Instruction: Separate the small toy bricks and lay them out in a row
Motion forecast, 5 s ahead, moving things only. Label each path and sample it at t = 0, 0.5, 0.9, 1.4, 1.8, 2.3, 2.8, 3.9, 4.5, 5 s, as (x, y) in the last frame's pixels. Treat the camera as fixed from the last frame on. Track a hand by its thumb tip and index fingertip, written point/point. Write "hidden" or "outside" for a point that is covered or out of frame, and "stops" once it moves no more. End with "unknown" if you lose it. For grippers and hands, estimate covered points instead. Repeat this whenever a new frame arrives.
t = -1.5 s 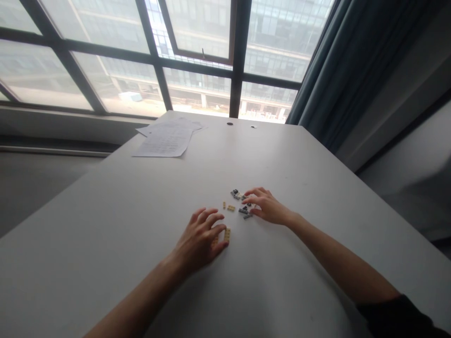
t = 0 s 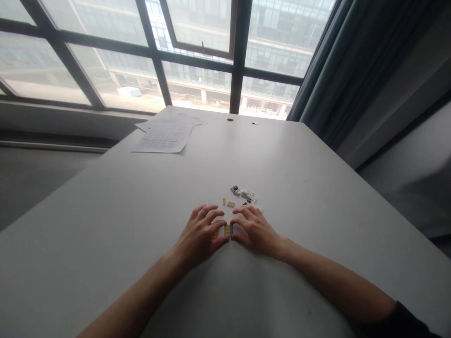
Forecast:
small tan 2x3 plate: (231, 205) (231, 205) (231, 205) (231, 205) (231, 205) (231, 205) (231, 205) (232, 198) (240, 223) (240, 230)
left hand: (228, 236)/(227, 227) (228, 237)/(227, 227) (228, 237)/(227, 226) (228, 236)/(227, 226) (228, 236)/(228, 226) (228, 237)/(228, 224) (207, 210)/(206, 203) (207, 210)/(207, 206) (209, 212)/(209, 208) (209, 213)/(209, 209)
right hand: (233, 237)/(232, 225) (237, 236)/(242, 227) (234, 240)/(235, 227) (233, 242)/(237, 231) (230, 241)/(231, 224) (231, 241)/(231, 222) (238, 207)/(230, 201) (234, 197)/(229, 197) (240, 224)/(238, 218) (237, 222)/(234, 211)

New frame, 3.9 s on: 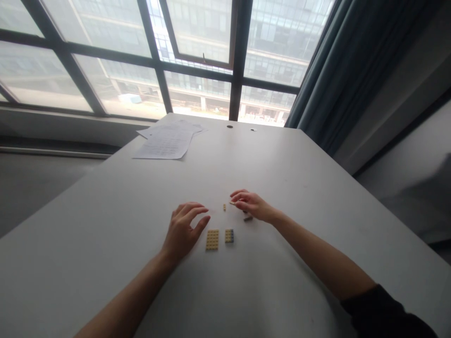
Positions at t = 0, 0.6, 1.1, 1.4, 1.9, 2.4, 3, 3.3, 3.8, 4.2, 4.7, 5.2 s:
small tan 2x3 plate: (233, 204) (241, 229) (241, 236) stops
narrow tan 1x3 plate: (224, 207) (224, 207) (224, 207) (225, 206) (242, 196) (245, 232) stops
thin gray plate: (248, 219) (248, 219) (248, 219) (248, 219) (248, 219) hidden hidden hidden (248, 220) (248, 219) (247, 213) (263, 204)
left hand: (208, 216)/(208, 212) (210, 218)/(210, 214) (210, 219)/(210, 215) (210, 219)/(211, 215) (211, 220)/(211, 216) (235, 255)/(240, 235) unknown
right hand: (234, 203)/(230, 203) (240, 230)/(239, 225) (238, 229)/(235, 217) (225, 211)/(225, 204) (244, 197)/(236, 198) (248, 234)/(244, 229) (246, 237)/(243, 231) (247, 236)/(244, 225) (254, 218)/(251, 217) (254, 222)/(254, 221) (253, 220)/(243, 217) (267, 202)/(253, 203)

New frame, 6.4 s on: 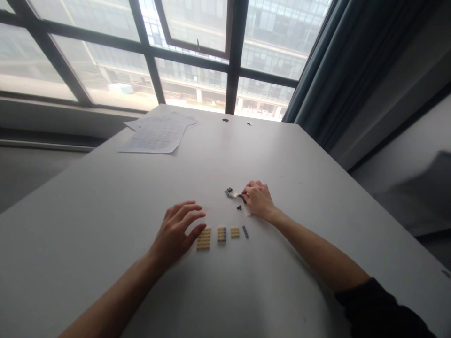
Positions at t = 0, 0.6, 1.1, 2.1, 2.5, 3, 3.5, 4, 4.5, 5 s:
thin gray plate: (245, 232) (245, 232) (245, 232) (259, 237) (264, 238) (256, 235) (259, 230) (258, 234) (259, 242) (266, 228)
thin gray plate: (243, 197) (243, 229) (246, 235) (251, 247) (252, 242) (252, 236) (253, 236) (250, 234) (252, 234) (248, 233)
left hand: (203, 224)/(205, 217) (239, 234)/(241, 225) (245, 257)/(247, 257) (245, 246)/(252, 247) (256, 240)/(252, 239) (251, 239)/(247, 242) (251, 244)/(247, 244) (252, 251)/(247, 245) (253, 248)/(249, 237) (246, 243)/(247, 232)
right hand: (244, 194)/(242, 197) (247, 227)/(245, 228) (249, 262)/(255, 262) (261, 243)/(256, 232) (266, 242)/(262, 233) (257, 243)/(254, 230) (260, 236)/(255, 225) (261, 240)/(254, 231) (261, 248)/(255, 236) (266, 233)/(261, 221)

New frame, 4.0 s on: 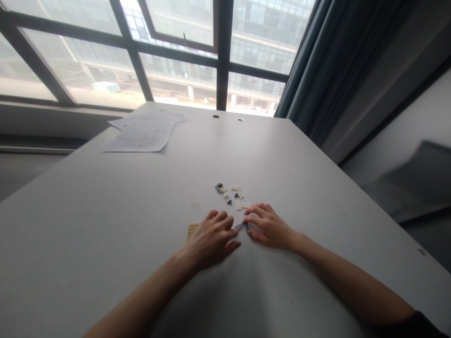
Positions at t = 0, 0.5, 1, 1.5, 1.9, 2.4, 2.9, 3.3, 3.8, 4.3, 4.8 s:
thin gray plate: (247, 226) (247, 234) (254, 220) (254, 221) (254, 221) (254, 221) (254, 221) (254, 221) (255, 222) (253, 223) (238, 223)
white studded plate: (237, 190) (237, 190) (237, 190) (237, 190) (239, 190) (242, 193) (240, 223) stops
left hand: (241, 243)/(236, 238) (241, 241)/(238, 230) (235, 236)/(236, 226) (238, 244)/(240, 231) (236, 241)/(239, 228) (236, 242)/(239, 227) (233, 238)/(238, 225) (233, 238)/(239, 224) (201, 236)/(204, 215) (195, 235)/(197, 217) (194, 234)/(197, 218)
right hand: (250, 233)/(243, 224) (250, 240)/(244, 229) (255, 225)/(250, 215) (241, 197)/(236, 191) (242, 196)/(237, 190) (243, 198)/(240, 191) (241, 232)/(241, 220) (241, 231)/(240, 217) (257, 229)/(254, 216) (256, 226)/(256, 215) (241, 229)/(239, 219)

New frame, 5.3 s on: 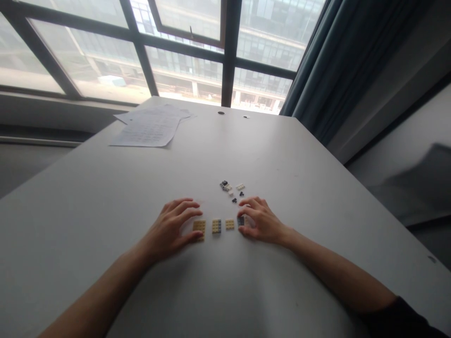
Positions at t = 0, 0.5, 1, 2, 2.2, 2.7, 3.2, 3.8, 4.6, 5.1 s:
small tan 2x3 plate: (229, 224) (229, 224) (228, 223) (181, 233) (182, 232) (182, 232) (183, 231) (182, 231) (184, 229) (188, 217)
narrow tan 1x3 plate: (233, 224) (233, 224) (232, 222) (186, 233) (186, 232) (186, 232) (187, 231) (186, 231) (188, 229) (191, 216)
thin gray plate: (242, 221) (243, 223) (243, 223) (240, 224) (241, 222) (236, 224) stops
thin gray plate: (240, 222) (239, 223) (239, 223) (236, 225) (237, 224) (232, 225) (229, 225) stops
left hand: (200, 233)/(202, 215) (201, 234)/(203, 216) (186, 234)/(189, 216) (179, 237)/(181, 227) (180, 236)/(182, 228) (180, 236)/(183, 227) (181, 236)/(183, 226) (183, 236)/(185, 225) (185, 232)/(187, 225) (189, 220)/(192, 215)
right hand: (241, 229)/(239, 219) (234, 235)/(232, 217) (228, 227)/(227, 220) (239, 227)/(236, 210) (245, 231)/(240, 215) (236, 230)/(234, 218) (242, 229)/(241, 213) (243, 228)/(240, 215) (236, 229)/(236, 215) (193, 245)/(198, 222)

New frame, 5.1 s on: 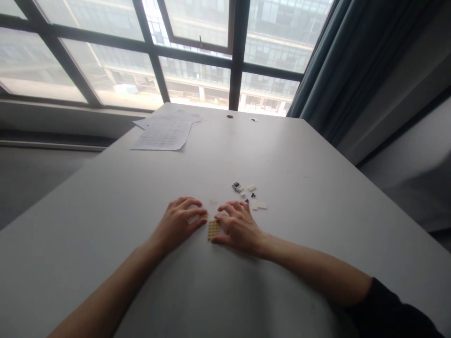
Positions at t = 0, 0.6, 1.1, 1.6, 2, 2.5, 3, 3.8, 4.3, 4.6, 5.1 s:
large tan plate: (214, 230) (216, 221) (216, 220) stops
tan 2x4 brick: (229, 226) (229, 226) (229, 226) (229, 226) (229, 226) (228, 225) (230, 226) (235, 214) stops
gray 1x4 brick: (234, 226) (234, 226) (234, 226) (234, 226) (234, 226) (234, 226) (234, 225) (238, 214) stops
thin gray plate: (247, 224) (247, 224) (247, 224) (247, 224) (247, 223) (245, 220) (246, 219) (245, 214) stops
thin gray plate: (244, 224) (244, 224) (244, 224) (244, 224) (243, 223) (241, 221) (241, 221) (242, 214) stops
long white tile: (262, 206) (262, 206) (262, 206) hidden hidden hidden hidden hidden (263, 201) (264, 202) (259, 215)
left hand: (205, 219)/(207, 214) (205, 214)/(206, 210) (204, 216)/(204, 209) (208, 223)/(210, 215) (217, 238)/(224, 227) (227, 233)/(230, 220) (233, 232)/(235, 221) (239, 218)/(239, 212) (235, 219)/(234, 208) (225, 216)/(225, 207) (214, 230)/(218, 224)
right hand: (210, 243)/(214, 222) (212, 231)/(215, 215) (220, 224)/(224, 212) (236, 219)/(236, 207) (248, 234)/(244, 218) (244, 227)/(241, 217) (247, 226)/(243, 213) (245, 220)/(241, 209) (263, 205)/(259, 199) (265, 204)/(260, 200) (265, 226)/(257, 216)

